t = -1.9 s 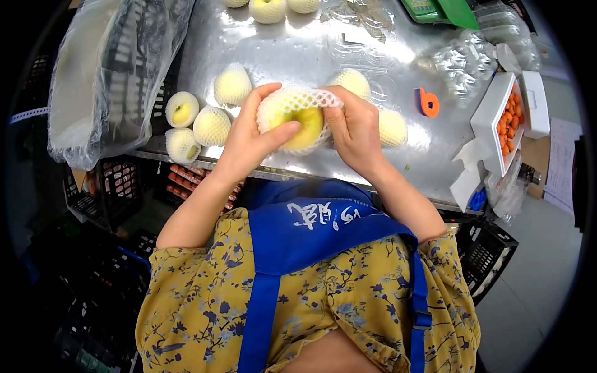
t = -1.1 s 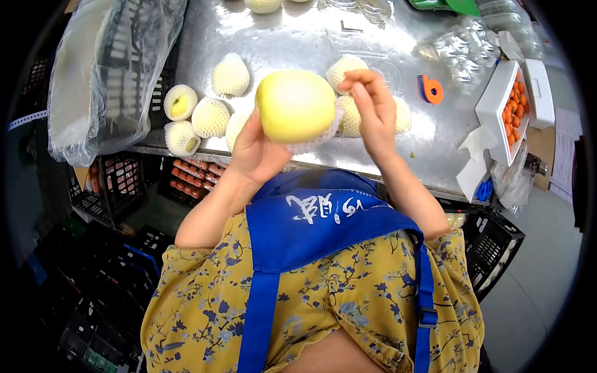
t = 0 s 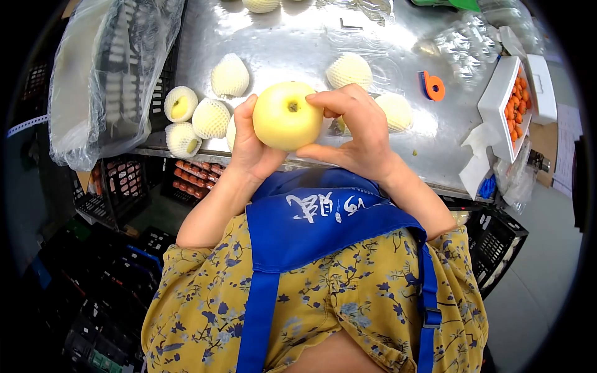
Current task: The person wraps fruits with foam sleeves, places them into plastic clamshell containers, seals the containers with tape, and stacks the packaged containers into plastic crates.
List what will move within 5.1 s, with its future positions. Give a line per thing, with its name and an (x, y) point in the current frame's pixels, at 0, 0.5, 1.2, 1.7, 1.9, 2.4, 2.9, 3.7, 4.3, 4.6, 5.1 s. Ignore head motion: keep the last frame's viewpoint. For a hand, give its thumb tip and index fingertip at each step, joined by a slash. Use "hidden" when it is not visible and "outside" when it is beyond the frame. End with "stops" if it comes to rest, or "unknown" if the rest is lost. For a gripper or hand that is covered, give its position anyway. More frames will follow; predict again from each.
large yellow apple: (288, 116) (290, 123) (261, 107) (295, 108) (301, 106) (312, 125) (297, 117) (294, 120) (266, 134) (291, 117) (285, 112)
white foam net sleeve: (262, 95) (263, 95) (259, 140) (261, 124) (251, 92) (260, 97) (250, 110) (290, 155) (309, 152) (309, 147) (285, 100)
left hand: (248, 94)/(292, 87) (254, 103)/(292, 97) (227, 83)/(264, 85) (247, 86)/(281, 89) (244, 86)/(271, 79) (267, 89)/(280, 81) (303, 143)/(290, 87) (266, 105)/(294, 98) (215, 113)/(282, 99) (245, 96)/(294, 92) (282, 104)/(274, 91)
right hand: (303, 149)/(313, 100) (307, 156)/(318, 121) (300, 127)/(293, 88) (300, 145)/(298, 72) (316, 139)/(306, 70) (335, 87)/(292, 115) (315, 93)/(297, 100) (308, 122)/(303, 86) (312, 107)/(293, 115) (314, 108)/(303, 94) (308, 103)/(296, 77)

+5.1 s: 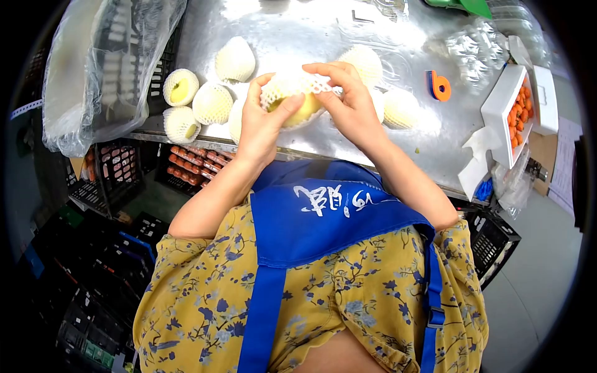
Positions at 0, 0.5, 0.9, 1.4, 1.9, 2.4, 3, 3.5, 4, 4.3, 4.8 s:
large yellow apple: (295, 101) (304, 105) (285, 103) (272, 89) (268, 92) (266, 85) stops
white foam net sleeve: (295, 88) (298, 90) (284, 89) (269, 85) (266, 89) (265, 81) stops
yellow apple with green patch: hidden hidden hidden hidden hidden hidden (105, 9) (105, 9) (112, 5) (110, 7) (76, 26)
white foam net sleeve: hidden hidden hidden hidden hidden hidden (105, 8) (105, 8) (112, 4) (110, 7) (76, 26)
small foam-sleeved apple: hidden hidden hidden (94, 43) (94, 43) (95, 47) (97, 52) (110, 67) (110, 67) (110, 67) hidden
large foam-sleeved apple: hidden hidden hidden (85, 16) (118, 11) (114, 17) (109, 25) (112, 25) (128, 39) (128, 39) hidden
left hand: (295, 92)/(285, 77) (278, 91)/(286, 81) (280, 92)/(273, 74) unknown
right hand: (321, 92)/(312, 65) (311, 99)/(299, 77) (284, 106)/(283, 78) (267, 87)/(278, 70) (284, 94)/(289, 69) (283, 100)/(288, 77) (288, 109)/(287, 87) (296, 115)/(293, 96) (294, 94)/(291, 81) (291, 89)/(287, 76) (299, 102)/(299, 90)

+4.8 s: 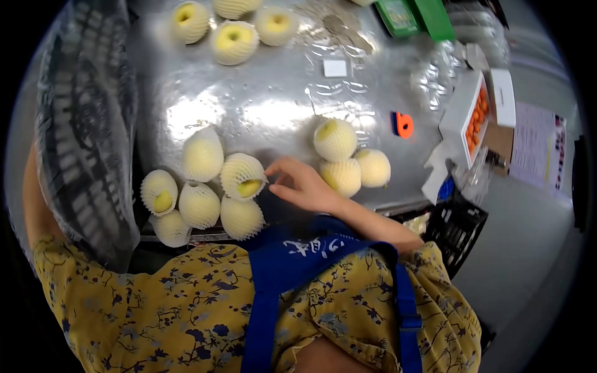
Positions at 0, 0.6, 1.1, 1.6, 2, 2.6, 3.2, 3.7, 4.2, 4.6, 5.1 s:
yellow apple with green patch: (26, 116) hidden (281, 199) (292, 208) (299, 223) (306, 219) (303, 216) (302, 207) (334, 182) (329, 187) (313, 202)
white foam net sleeve: (26, 115) hidden (281, 195) (316, 201) (327, 204) (293, 193) hidden hidden (300, 195) (284, 190) (314, 228)
right hand: (274, 189)/(271, 174) (290, 215)/(282, 200) (292, 221)/(306, 177) (335, 186)/(322, 192) (312, 184)/(310, 180) (316, 244)/(325, 213) (321, 228)/(319, 201) (320, 215)/(312, 189) (366, 170)/(322, 186) (360, 176)/(320, 183) (322, 226)/(337, 192)

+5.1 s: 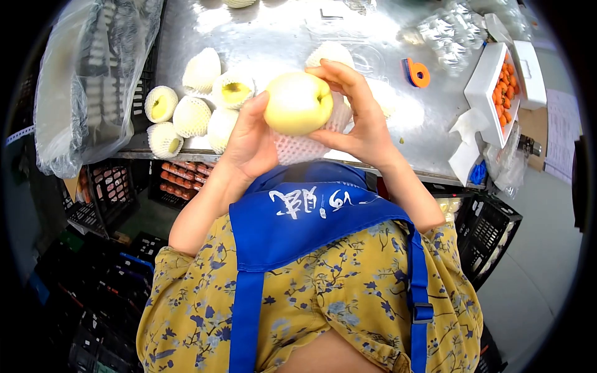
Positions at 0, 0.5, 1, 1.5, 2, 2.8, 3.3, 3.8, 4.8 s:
yellow apple with green patch: (298, 103) (286, 117) (289, 114) (296, 109) (306, 117) (286, 111) (291, 112) (326, 98) (288, 94)
white foam net sleeve: (303, 144) (305, 150) (257, 87) (282, 147) (309, 153) (300, 147) (255, 91) (253, 83) (256, 121)
left hand: (264, 85)/(305, 83) (247, 107)/(296, 88) (294, 151)/(290, 77) (257, 79)/(306, 83) (281, 92)/(322, 96) (261, 85)/(304, 87) (293, 119)/(287, 90) (288, 109)/(280, 82) (257, 84)/(279, 77)
right hand: (309, 131)/(320, 75) (305, 129)/(308, 95) (358, 92)/(341, 105) (289, 139)/(301, 79) (323, 81)/(308, 92) (317, 91)/(313, 85) (317, 95)/(312, 84) (354, 64)/(302, 77) (302, 129)/(301, 69)

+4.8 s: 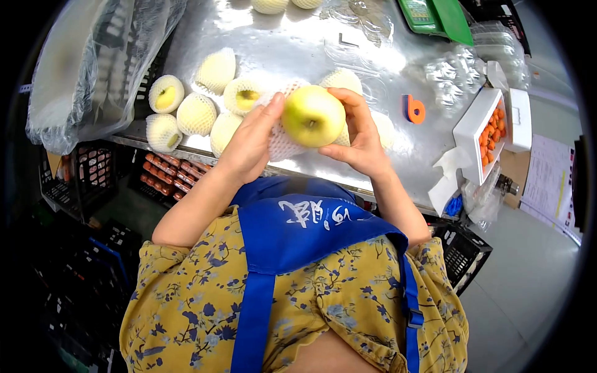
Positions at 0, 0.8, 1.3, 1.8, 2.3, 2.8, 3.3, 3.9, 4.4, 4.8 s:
yellow apple with green patch: (313, 117) (349, 134) (396, 121) (381, 96) (372, 98) (371, 101) (375, 95) (376, 91) (360, 81) (367, 75)
white foam net sleeve: (280, 135) (363, 109) (395, 129) (382, 94) (372, 95) (371, 101) (375, 95) (376, 91) (360, 81) (367, 75)
clear plastic clamshell container: (354, 82) (354, 82) (354, 82) (354, 82) (349, 87) (356, 109) (342, 113) (346, 107) (334, 95) (344, 96)
left hand: (292, 102)/(306, 99) (362, 145)/(360, 104) (392, 125)/(389, 84) (338, 37)/(315, 22) (336, 26)/(317, 23) (360, 114)/(376, 67) (333, 153)/(347, 123) (343, 155)/(376, 129) (336, 146)/(369, 121) (352, 146)/(386, 117)
right hand: (320, 151)/(329, 96) (372, 127)/(377, 124) (400, 149)/(420, 93) (378, 90)/(391, 88) (369, 93)/(389, 93) (369, 114)/(392, 96) (392, 147)/(376, 143) (374, 148)/(362, 141) (338, 131)/(333, 133) (361, 124)/(355, 126)

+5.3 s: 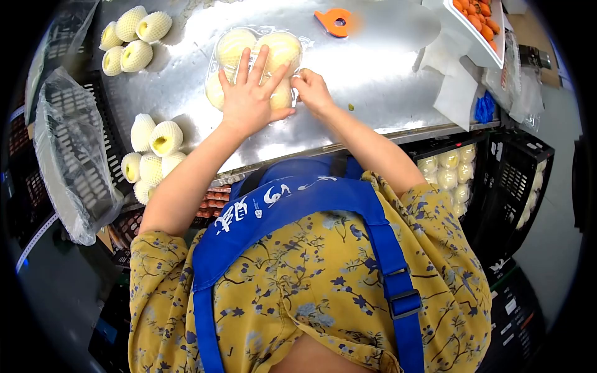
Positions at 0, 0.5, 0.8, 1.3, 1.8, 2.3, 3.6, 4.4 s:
yellow apple with green patch: (236, 48) (233, 48) (230, 48) (234, 53) (232, 51) hidden hidden (240, 93)
white foam net sleeve: (236, 48) (233, 48) (230, 48) (234, 53) (232, 51) hidden hidden (240, 93)
clear plastic clamshell container: (254, 71) (265, 55) (263, 55) (272, 59) (273, 56) (263, 66) (258, 71) (257, 66)
left hand: (286, 112)/(288, 64) (289, 90)/(291, 50) (290, 85)/(289, 49) (296, 84)/(295, 47) (296, 84)/(295, 46) (286, 95)/(289, 57) (284, 116)/(294, 63) (233, 75)/(232, 60)
right hand: (290, 79)/(290, 83) (300, 50)/(305, 60) (318, 97)/(312, 100) (280, 95)/(278, 101) (329, 87)/(322, 85) (310, 101)/(309, 106) (291, 81)/(293, 87) (326, 47)/(332, 35)

